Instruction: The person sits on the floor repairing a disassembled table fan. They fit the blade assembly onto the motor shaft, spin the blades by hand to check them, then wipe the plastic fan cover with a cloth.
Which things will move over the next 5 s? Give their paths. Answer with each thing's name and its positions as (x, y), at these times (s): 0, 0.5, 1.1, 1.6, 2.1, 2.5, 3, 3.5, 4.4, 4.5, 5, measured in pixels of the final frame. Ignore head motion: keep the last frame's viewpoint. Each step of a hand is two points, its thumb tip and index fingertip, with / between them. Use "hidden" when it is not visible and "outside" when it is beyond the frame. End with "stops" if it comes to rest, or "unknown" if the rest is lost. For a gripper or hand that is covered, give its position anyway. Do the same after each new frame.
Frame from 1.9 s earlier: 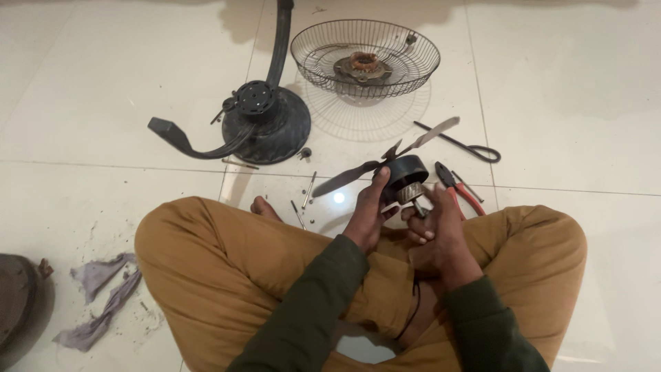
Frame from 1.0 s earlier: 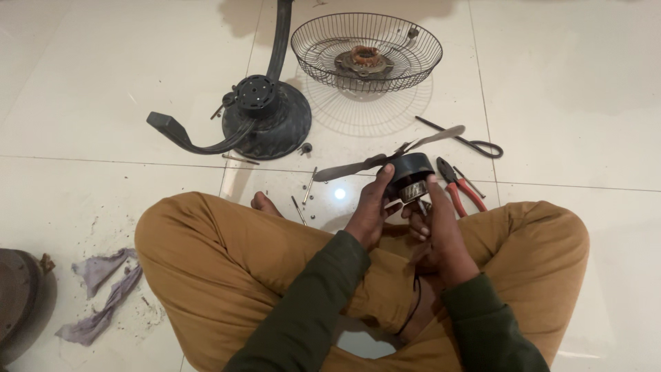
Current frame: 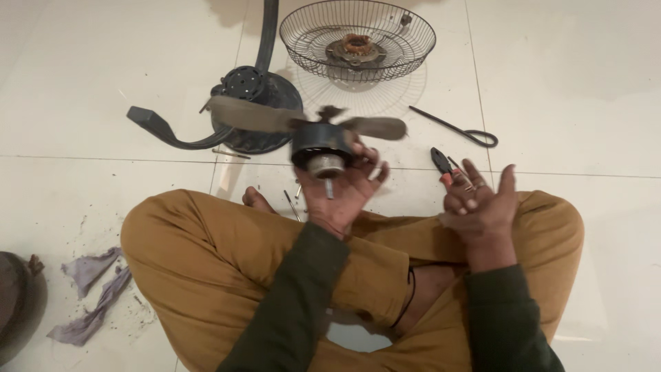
fan blade assembly with black motor housing: (322, 143) (306, 129) (359, 136) (366, 155) (371, 167) (373, 173) (372, 166) (388, 174) (393, 179) stops
small brown sandpaper piece: hidden hidden (386, 212) (385, 214) (398, 181) (405, 156) (393, 165) (413, 174) (417, 156) (415, 156) (419, 161)
left hand: (293, 155)/(351, 137) (272, 141)/(331, 121) (379, 138)/(345, 122) (390, 168)/(343, 125) (390, 185)/(353, 160) (390, 198)/(361, 167) (386, 182)/(370, 156) (404, 197)/(378, 153) (409, 205)/(393, 168) (410, 204)/(387, 163) (412, 205)/(388, 160)
right hand: (514, 169)/(464, 166) (440, 163)/(417, 173) (378, 178)/(394, 163) (377, 211)/(385, 186) (401, 189)/(406, 181) (414, 167)/(406, 155) (406, 179)/(393, 162) (436, 171)/(427, 158) (431, 164)/(426, 153) (430, 164)/(425, 155) (440, 163)/(434, 155)

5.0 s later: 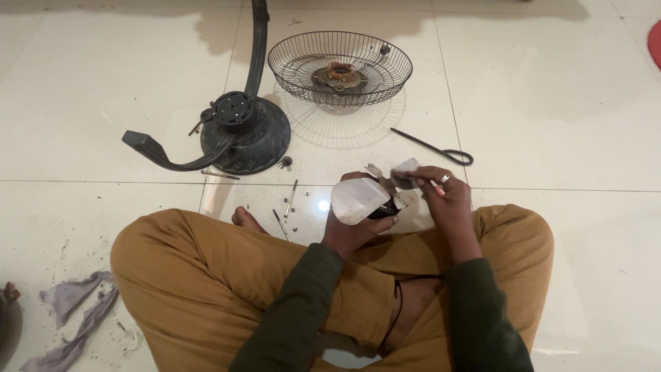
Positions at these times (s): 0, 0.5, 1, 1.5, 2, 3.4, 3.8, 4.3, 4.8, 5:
small brown sandpaper piece: (402, 179) (404, 177) (409, 183) (407, 183) (406, 178) (406, 187) (409, 191) (406, 182) (369, 191) (379, 191)
left hand: (396, 221)/(373, 178) (395, 223)/(386, 196) (400, 229)/(385, 194) (399, 228)/(389, 202) (400, 225)/(379, 189) (400, 228)/(376, 186) (399, 229)/(376, 188) (397, 228)/(384, 190) (390, 218)/(370, 182) (384, 220)/(367, 185)
right hand: (421, 181)/(415, 173) (425, 182)/(421, 173) (427, 184)/(422, 176) (426, 185)/(421, 177) (420, 183)/(416, 177) (411, 184)/(405, 179) (421, 183)/(418, 176) (416, 178)/(417, 171) (382, 204)/(373, 191) (390, 199)/(383, 186)

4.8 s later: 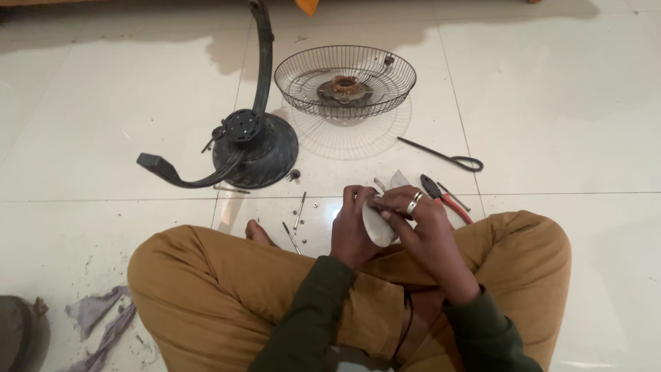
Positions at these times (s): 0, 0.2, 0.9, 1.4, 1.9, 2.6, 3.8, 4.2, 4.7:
fan blade assembly with black motor housing: (380, 211) (381, 206) (378, 203) (380, 195) (378, 189) (370, 191) (360, 187) stops
small brown sandpaper piece: (374, 203) (384, 202) (380, 209) (359, 234) (368, 220) (382, 207) (390, 195) stops
left hand: (398, 229)/(375, 193) (391, 230)/(372, 196) (381, 213)/(369, 191) (385, 207)/(369, 177) (390, 196)/(366, 166) (388, 207)/(355, 172) (378, 200)/(339, 171) stops
right hand: (387, 215)/(377, 202) (395, 210)/(388, 197) (398, 222)/(388, 210) (377, 243)/(365, 236) (382, 230)/(373, 221) (396, 213)/(387, 206) (398, 202)/(395, 196) (395, 197)/(392, 190) (391, 199)/(387, 192)

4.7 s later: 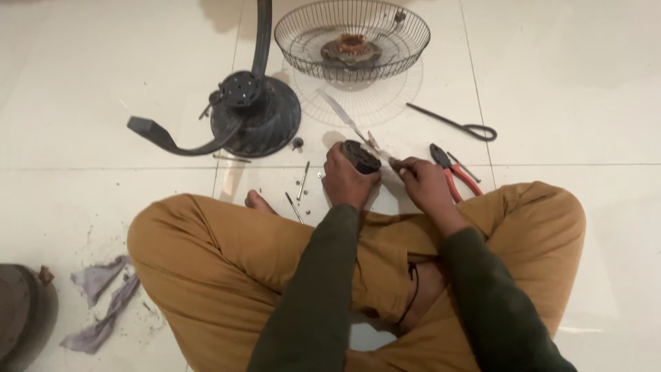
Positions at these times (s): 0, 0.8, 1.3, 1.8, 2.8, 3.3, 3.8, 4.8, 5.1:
left hand: (384, 170)/(341, 138) (383, 171)/(342, 141) (384, 171)/(342, 139) (383, 170)/(342, 140) (383, 171)/(343, 140) (384, 173)/(344, 140) (385, 174)/(346, 141) (389, 173)/(354, 133) (387, 170)/(354, 130)
right hand: (399, 169)/(395, 161) (377, 187)/(402, 151) (367, 187)/(397, 143) (391, 198)/(398, 154) (393, 197)/(395, 156) (395, 193)/(398, 150) (398, 188)/(400, 145) (372, 220)/(387, 162) (372, 191)/(387, 154)

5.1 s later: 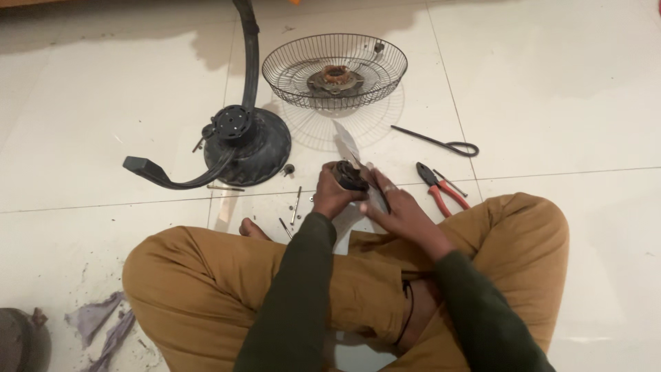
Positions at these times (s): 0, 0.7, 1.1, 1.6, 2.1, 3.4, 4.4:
small brown sandpaper piece: (378, 188) (382, 200) (389, 192) (390, 199) (387, 197) (380, 182) (387, 182)
left hand: (375, 191)/(342, 155) (377, 190)/(343, 153) (376, 191)/(342, 154) (375, 191)/(343, 153) (378, 189)/(345, 150) (370, 181)/(338, 135) (367, 181)/(363, 164)
right hand: (361, 213)/(374, 176) (382, 217)/(378, 184) (391, 198)/(381, 182) (395, 208)/(389, 194) (394, 211)/(386, 192) (379, 185)/(373, 174) (395, 182)/(387, 174)

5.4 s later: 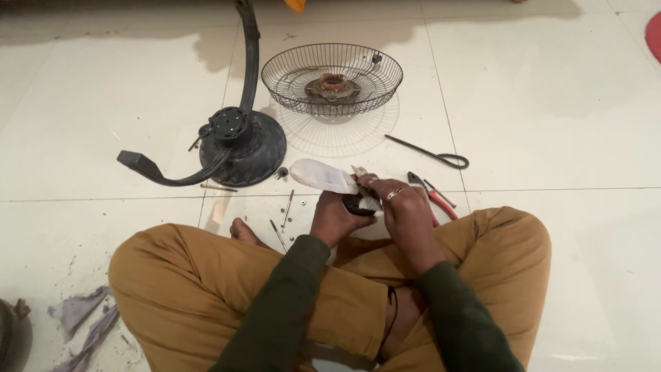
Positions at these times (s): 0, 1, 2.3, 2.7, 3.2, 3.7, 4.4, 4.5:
small brown sandpaper piece: (367, 184) (378, 177) (405, 178) (393, 185) (405, 172) (412, 170) (379, 181) (401, 174)
left hand: (376, 221)/(366, 184) (374, 211)/(358, 180) (379, 221)/(354, 171) (382, 222)/(359, 175) (380, 217)/(355, 172) (380, 215)/(356, 175) stops
right hand: (390, 195)/(375, 181) (400, 185)/(384, 175) (418, 181)/(405, 175) (422, 180)/(412, 173) (418, 181)/(405, 164) (421, 187)/(403, 166) (413, 178)/(393, 172) (415, 178)/(394, 170)

